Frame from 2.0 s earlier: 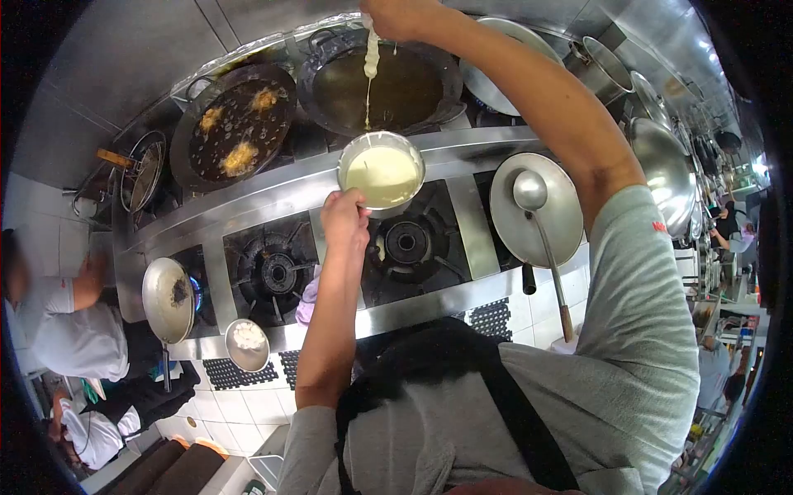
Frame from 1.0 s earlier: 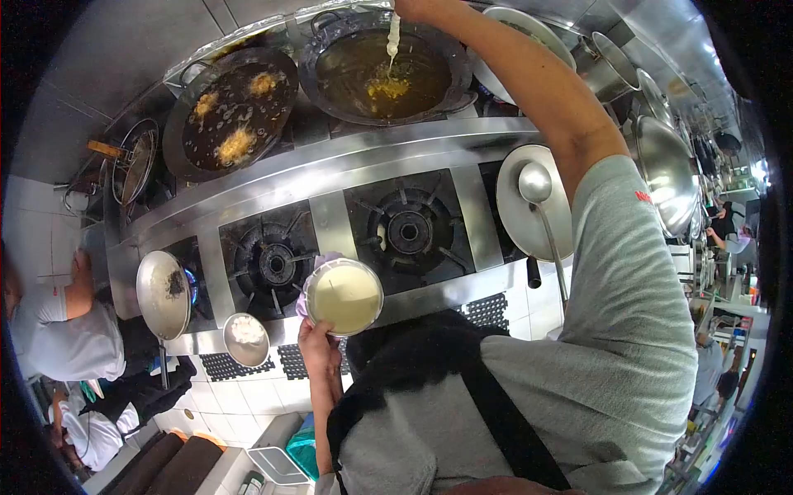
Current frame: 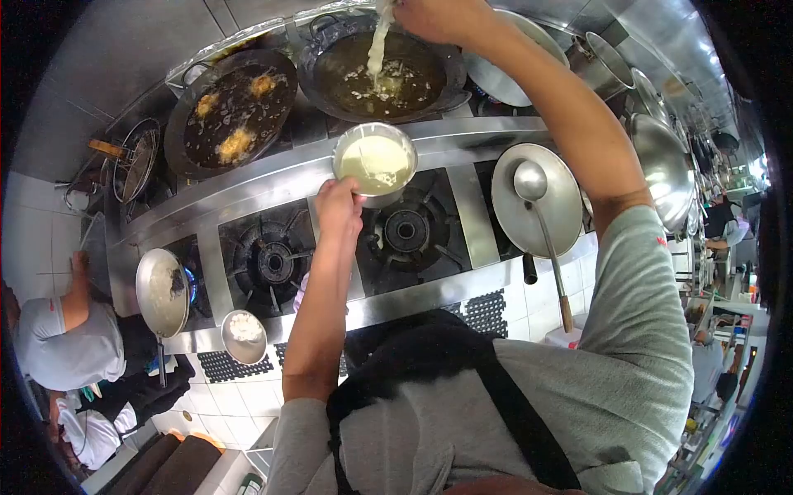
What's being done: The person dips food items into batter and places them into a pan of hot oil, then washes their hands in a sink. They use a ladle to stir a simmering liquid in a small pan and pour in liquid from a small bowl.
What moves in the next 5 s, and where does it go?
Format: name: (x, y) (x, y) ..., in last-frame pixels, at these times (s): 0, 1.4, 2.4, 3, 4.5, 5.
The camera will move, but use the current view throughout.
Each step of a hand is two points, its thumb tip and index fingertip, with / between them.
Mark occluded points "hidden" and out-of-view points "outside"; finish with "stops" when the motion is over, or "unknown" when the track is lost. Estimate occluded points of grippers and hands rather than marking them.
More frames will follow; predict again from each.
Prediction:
steel bowl of batter: (374, 163) (343, 281) (325, 291) (331, 291) stops
small steel bowl: (244, 337) (244, 337) (244, 337) (244, 338) (155, 325) (255, 330)
left hand: (355, 184)/(346, 183) (333, 304)/(326, 305) (250, 401)/(254, 399) (253, 352)/(259, 339) (158, 338)/(160, 326) (243, 335)/(220, 322)
right hand: (398, 8)/(404, 7) (357, 307)/(358, 301) (327, 311)/(333, 306) (327, 304)/(335, 300) stops

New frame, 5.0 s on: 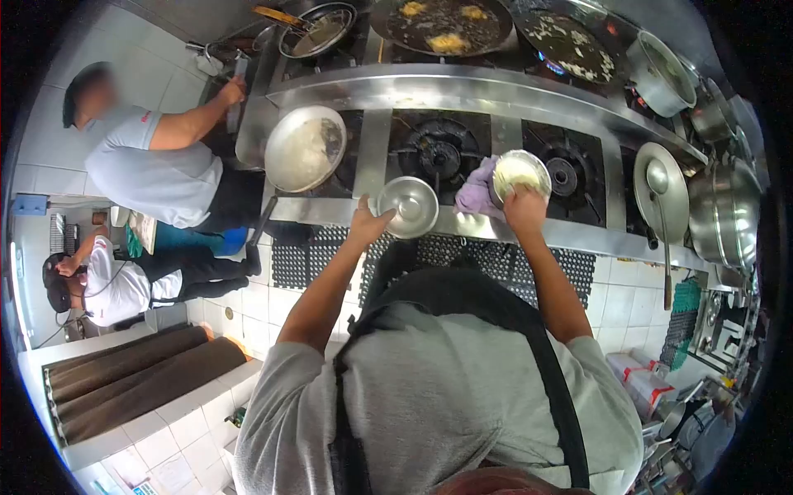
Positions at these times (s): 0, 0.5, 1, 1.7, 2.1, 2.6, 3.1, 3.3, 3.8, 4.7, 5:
steel bowl of batter: (520, 179) (512, 169) (512, 163) (520, 170) (524, 174) (533, 175) stops
round mesh skimmer: (321, 33) (321, 33) (321, 33) (315, 26) (322, 11) outside (579, 33) (591, 51) (589, 46) (617, 56) (604, 36)
left hand: (388, 210)/(363, 192) (272, 43)/(276, 47) (275, 14)/(277, 23) (217, 44)/(245, 37) (276, 59)/(289, 55) outside/(493, 6) (547, 47)/(549, 51) (567, 69)/(569, 72) (572, 51)/(576, 54) (604, 71)/(607, 74) (574, 43)/(577, 48)
right hand: (513, 192)/(517, 190) (506, 175)/(512, 177) (499, 169)/(509, 175) (507, 174)/(514, 179) (514, 180)/(518, 184) (522, 186)/(527, 186) stops

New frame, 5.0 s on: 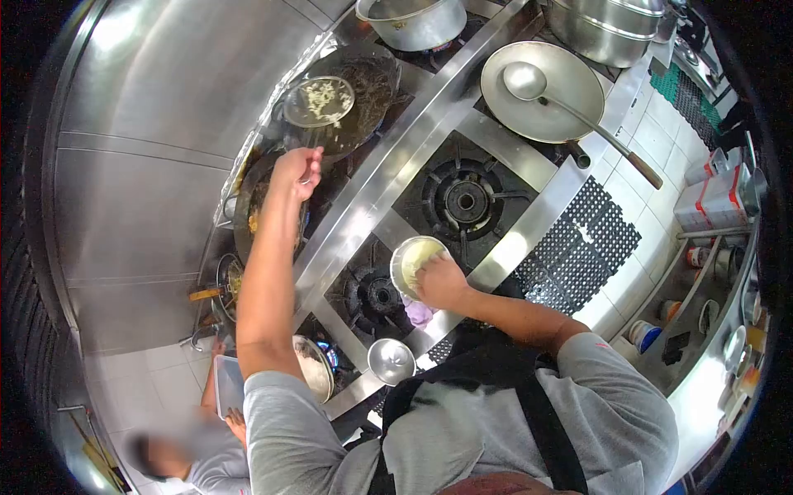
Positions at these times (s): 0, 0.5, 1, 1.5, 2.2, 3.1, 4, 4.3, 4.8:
steel bowl of batter: (421, 266) (420, 266) (420, 266) (420, 266) (418, 265) (402, 276) stops
round mesh skimmer: (318, 101) (318, 136) (361, 99) (319, 85) (336, 94) (206, 267) (236, 289) stops
left hand: (314, 151)/(320, 150) (298, 183)/(306, 182) (335, 147)/(345, 142) (293, 138)/(301, 134) (319, 140)/(323, 139) (218, 321)/(222, 313) (201, 359)/(204, 345) (237, 403)/(247, 392) (440, 429)/(435, 422)
right hand: (417, 287)/(425, 279) (417, 287)/(426, 278) (418, 288)/(425, 278) (419, 288)/(425, 278) (417, 286)/(423, 276) (405, 291)/(407, 283) (400, 293)/(407, 285) (400, 293)/(410, 287) (406, 293)/(415, 286)

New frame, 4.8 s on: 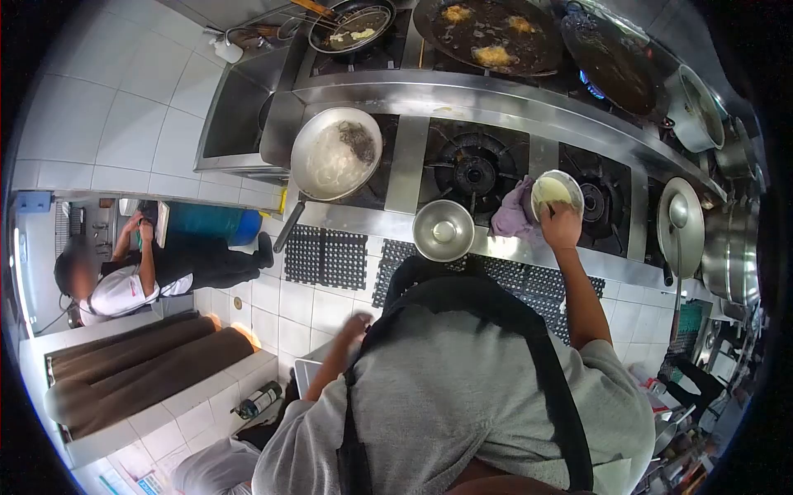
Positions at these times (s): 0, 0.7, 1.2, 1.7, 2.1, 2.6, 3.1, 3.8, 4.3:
left hand: (377, 323)/(377, 313) (370, 262)/(363, 259) (357, 224)/(356, 227) (356, 221)/(348, 218) (359, 222)/(360, 225) (356, 218)/(351, 220) (443, 288)/(446, 286) (547, 200)/(535, 201) (542, 206)/(539, 203)
right hand: (545, 207)/(551, 210) (544, 208)/(551, 209) (552, 205)/(556, 204) (552, 208)/(557, 208) (550, 206)/(557, 207) (549, 206)/(556, 206) (549, 209)/(554, 212) (542, 207)/(548, 202) (568, 212)/(568, 200)

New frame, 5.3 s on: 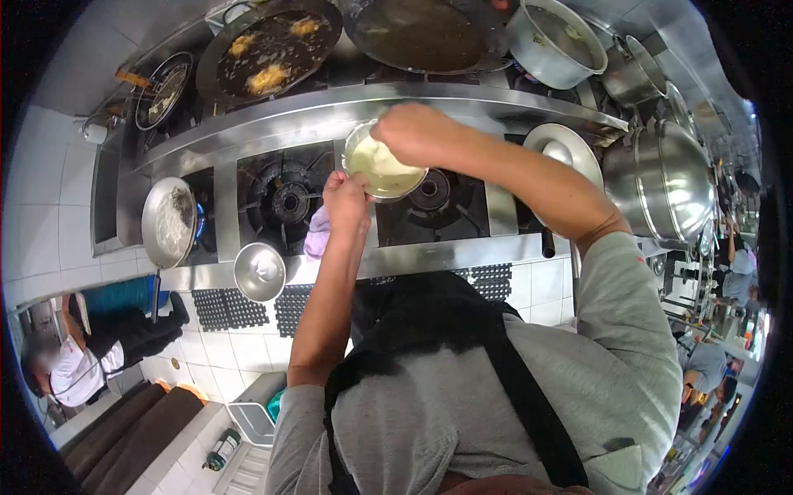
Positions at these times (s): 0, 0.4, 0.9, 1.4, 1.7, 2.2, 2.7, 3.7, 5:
steel bowl of batter: (385, 161) (407, 117) (413, 85) (409, 104) (390, 138) (378, 151) (381, 147) (427, 142) (432, 91)
battered food strip: (379, 153) (408, 74) (419, 23) (428, 20) (402, 35) (373, 43) (394, 41) stops
left hand: (364, 175)/(351, 177) (382, 132)/(367, 134) (388, 99)/(374, 98) (381, 118)/(368, 116) (363, 153)/(351, 151) (353, 167)/(338, 165) (355, 162)/(341, 162) (401, 152)/(388, 151) (405, 96)/(392, 92)
right hand: (396, 143)/(395, 140) (433, 54)/(422, 52) outside (431, 4)/(431, 1) (403, 28)/(404, 27) (370, 40)/(376, 40) (403, 16)/(407, 15) (439, 168)/(428, 164) outside

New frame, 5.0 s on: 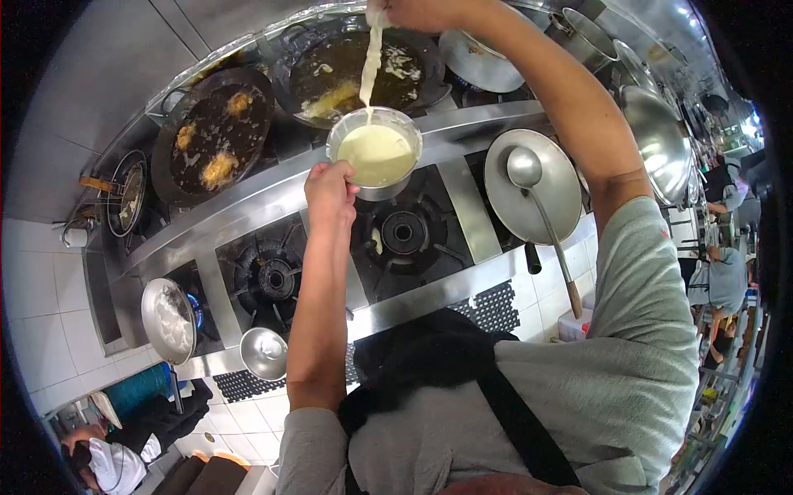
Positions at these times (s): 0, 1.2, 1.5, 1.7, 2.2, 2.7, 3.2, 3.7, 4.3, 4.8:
steel bowl of batter: (374, 152) (321, 213) (328, 229) (335, 243) (336, 272) (333, 280) (329, 277) (332, 276) (334, 277) (340, 278)
battered food strip: (370, 64) (353, 112) (353, 115) (353, 112) (364, 102) (364, 102) (364, 102) (364, 102) (364, 102) hidden
left hand: (348, 167)/(335, 167) (303, 233)/(292, 238) (312, 251)/(300, 256) (318, 263)/(307, 267) (327, 291)/(322, 282) (194, 240)/(194, 242) (175, 208)/(166, 210) (175, 207)/(169, 211) (279, 281)/(275, 277) (323, 297)/(317, 295)
right hand: (386, 21)/(386, 18) (359, 109)/(361, 106) (357, 119)/(361, 117) (358, 120)/(364, 115) (354, 257)/(344, 253) (326, 282)/(320, 269) (325, 282)/(328, 270) (331, 286)/(335, 277) (334, 289)/(335, 277) (343, 262)/(334, 253)

